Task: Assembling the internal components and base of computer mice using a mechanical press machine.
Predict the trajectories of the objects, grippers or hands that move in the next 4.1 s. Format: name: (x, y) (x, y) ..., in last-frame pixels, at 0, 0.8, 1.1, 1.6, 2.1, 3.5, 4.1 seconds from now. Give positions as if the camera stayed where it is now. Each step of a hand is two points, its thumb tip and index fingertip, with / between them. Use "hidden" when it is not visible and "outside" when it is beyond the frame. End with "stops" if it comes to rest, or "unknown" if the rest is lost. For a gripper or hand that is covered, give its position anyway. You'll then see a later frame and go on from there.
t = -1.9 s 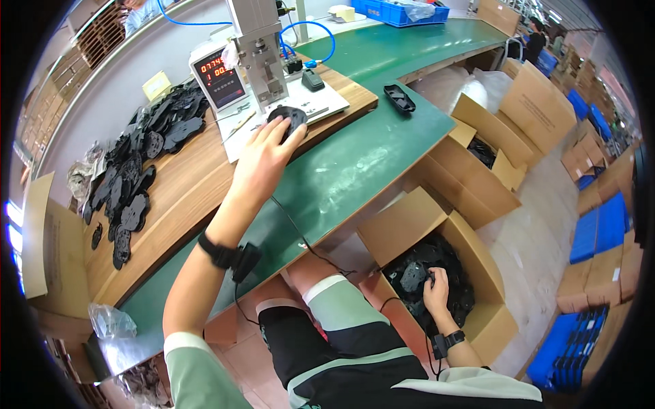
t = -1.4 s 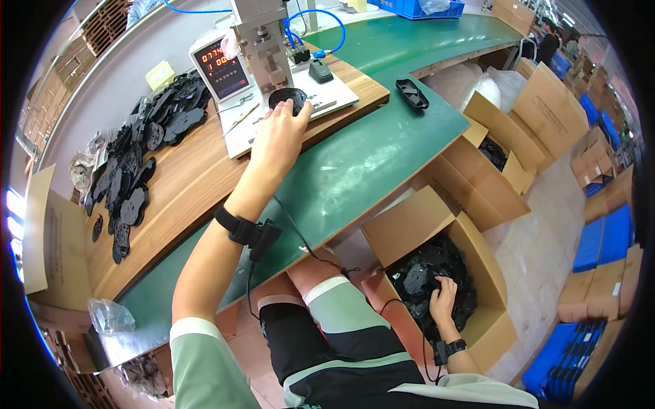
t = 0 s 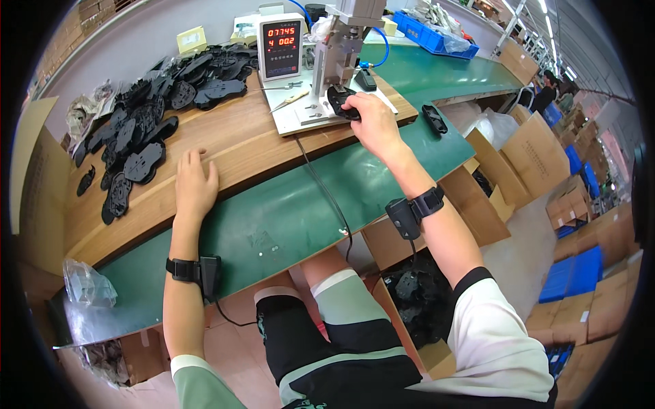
black plastic mouse base: (343, 102) (340, 100) (387, 105) (432, 286) hidden hidden hidden
left hand: (208, 160)/(204, 145) (201, 155)/(206, 155) (204, 154)/(207, 154) (200, 150)/(204, 148) (205, 151)/(208, 149) (203, 147)/(207, 138) (197, 149)/(201, 143)
right hand: (354, 118)/(347, 108) (354, 114)/(344, 104) (389, 114)/(385, 106) (434, 287)/(437, 280) (309, 280)/(301, 262) (194, 273)/(216, 267) (219, 111)/(226, 134)

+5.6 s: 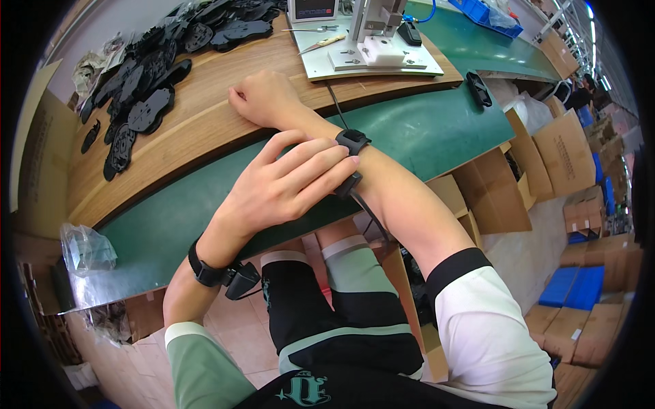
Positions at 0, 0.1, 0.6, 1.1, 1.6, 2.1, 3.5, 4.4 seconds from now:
black plastic mouse base: (152, 109) (152, 109) (152, 109) (152, 109) (224, 89) (250, 96) (391, 47) (387, 51)
black plastic mouse base: hidden hidden hidden hidden (167, 117) (174, 113) (212, 120) (208, 121)
black plastic mouse base: (122, 146) (122, 146) (122, 146) (120, 134) hidden hidden (158, 127) (158, 127)
left hand: (331, 182)/(348, 156) (331, 190)/(336, 149) (195, 102)/(183, 88) (141, 130)/(120, 124) (176, 126)/(155, 102) (182, 124)/(164, 96) (209, 148)/(207, 120) (206, 144)/(206, 117)
right hand: (230, 91)/(243, 97) (230, 90)/(241, 97) (232, 81)/(241, 87) (237, 79)/(248, 88) (226, 112)/(211, 66) (245, 94)/(248, 83) (407, 61)/(393, 45) (402, 66)/(389, 47)

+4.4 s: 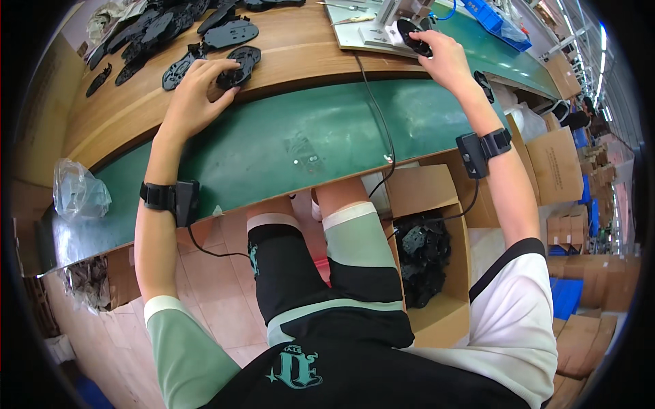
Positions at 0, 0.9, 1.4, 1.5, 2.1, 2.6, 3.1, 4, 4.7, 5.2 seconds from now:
black plastic mouse base: (413, 37) (417, 37) (418, 37) (418, 37) (418, 36) (459, 54) (443, 252) hidden hidden hidden
black plastic mouse base: (238, 67) (230, 62) (220, 62) (220, 62) (221, 62) (405, 32) (410, 33) stops
black plastic mouse base: (230, 35) (230, 35) (230, 35) (230, 35) (230, 35) (230, 35) (230, 35) (230, 35) (266, 19) (309, 29)
left hand: (231, 89)/(237, 63) (218, 80)/(228, 50) (214, 73)/(213, 55) (215, 72)/(214, 55) (221, 72)/(230, 48) (387, 52)/(414, 43) (403, 51)/(418, 44) (405, 52)/(421, 28) (259, 29)/(251, 3) (300, 37)/(305, 21)
right hand: (422, 53)/(414, 35) (418, 56)/(412, 41) (419, 58)/(413, 42) (418, 57)/(413, 42) (417, 56)/(410, 41) (451, 71)/(449, 54) (439, 258)/(442, 248) (419, 56)/(419, 34) (420, 56)/(415, 39) (422, 55)/(414, 39)

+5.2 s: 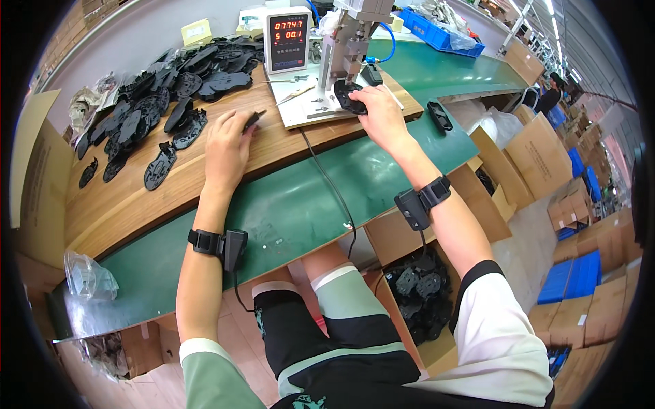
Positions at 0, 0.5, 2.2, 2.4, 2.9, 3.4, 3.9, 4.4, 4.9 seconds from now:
black plastic mouse base: (350, 97) (375, 95) hidden hidden hidden hidden hidden hidden hidden
black plastic mouse base: (252, 121) (327, 108) (350, 97) (348, 97) (351, 97) (350, 97) (350, 97) (455, 219) (443, 294)
black plastic mouse base: (160, 168) (160, 168) (160, 168) (158, 170) (253, 160) (253, 147) (271, 142) (358, 91) (365, 91)
left hand: (248, 128)/(248, 111) (318, 133)/(335, 113) (211, 133)/(196, 112) (192, 157)/(175, 149) (270, 176)/(269, 159) (259, 174)/(268, 153) (262, 162)/(280, 139) (349, 116)/(364, 103) (349, 111)/(363, 100)
right hand: (366, 111)/(354, 97) (388, 111)/(382, 96) (364, 111)/(354, 103) (365, 114)/(355, 103) (366, 115)/(357, 101) (368, 114)/(357, 102) (365, 112)/(356, 100) (456, 229)/(459, 218) (440, 300)/(446, 290)

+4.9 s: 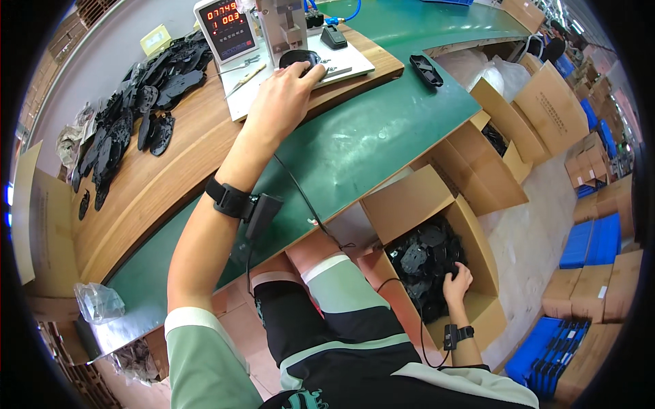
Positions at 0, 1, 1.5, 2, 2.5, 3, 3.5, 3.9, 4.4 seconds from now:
black plastic mouse base: (300, 62) (287, 74) (292, 73) (291, 72) (454, 190) (453, 280) hidden hidden hidden
black plastic mouse base: (162, 134) (162, 134) (200, 148) (212, 147) (289, 78) (304, 62) (305, 59) (297, 72) (302, 71)
black plastic mouse base: (146, 130) (146, 130) (146, 130) (146, 130) (146, 130) (146, 130) (146, 130) (144, 131) (154, 151)
left hand: (302, 86)/(317, 70) (248, 100)/(236, 65) (218, 157)/(197, 139) (215, 162)/(213, 138) (290, 102)/(306, 79) (305, 83)/(314, 69) (304, 90)/(309, 52) (158, 143)/(145, 128) (133, 154)/(128, 145)
right hand: (450, 275)/(457, 264) (320, 84)/(306, 71) (328, 85)/(312, 73) (324, 85)/(311, 73) (453, 198)/(457, 188) (448, 283)/(460, 274) (322, 95)/(313, 68) (316, 87)/(302, 74) (327, 82)/(312, 70)

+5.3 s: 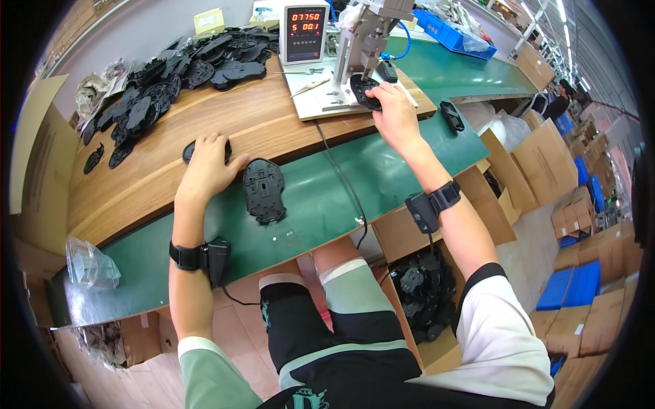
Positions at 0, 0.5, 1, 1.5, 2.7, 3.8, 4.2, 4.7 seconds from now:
black plastic mouse base: (366, 92) (372, 90) (456, 262) (438, 304) hidden hidden hidden hidden
black plastic mouse base: (206, 152) (249, 139) (370, 85) (369, 86) (367, 92) (408, 113) (440, 269) hidden
black plastic mouse base: (264, 190) (264, 190) hidden hidden (251, 238) (372, 111) (378, 87) (376, 86)
left hand: (239, 166)/(229, 136) (249, 157)/(259, 132) (366, 107)/(382, 96) (361, 109)/(381, 97) (277, 272)/(259, 234) (329, 138)/(355, 116) (359, 108)/(373, 93) (359, 106)/(372, 91)
right hand: (379, 107)/(370, 95) (383, 106)/(380, 96) (456, 274)/(460, 264) (434, 307)/(442, 296) (374, 109)/(370, 97) (407, 132)/(411, 115) (440, 285)/(444, 272) (430, 276)/(436, 257)

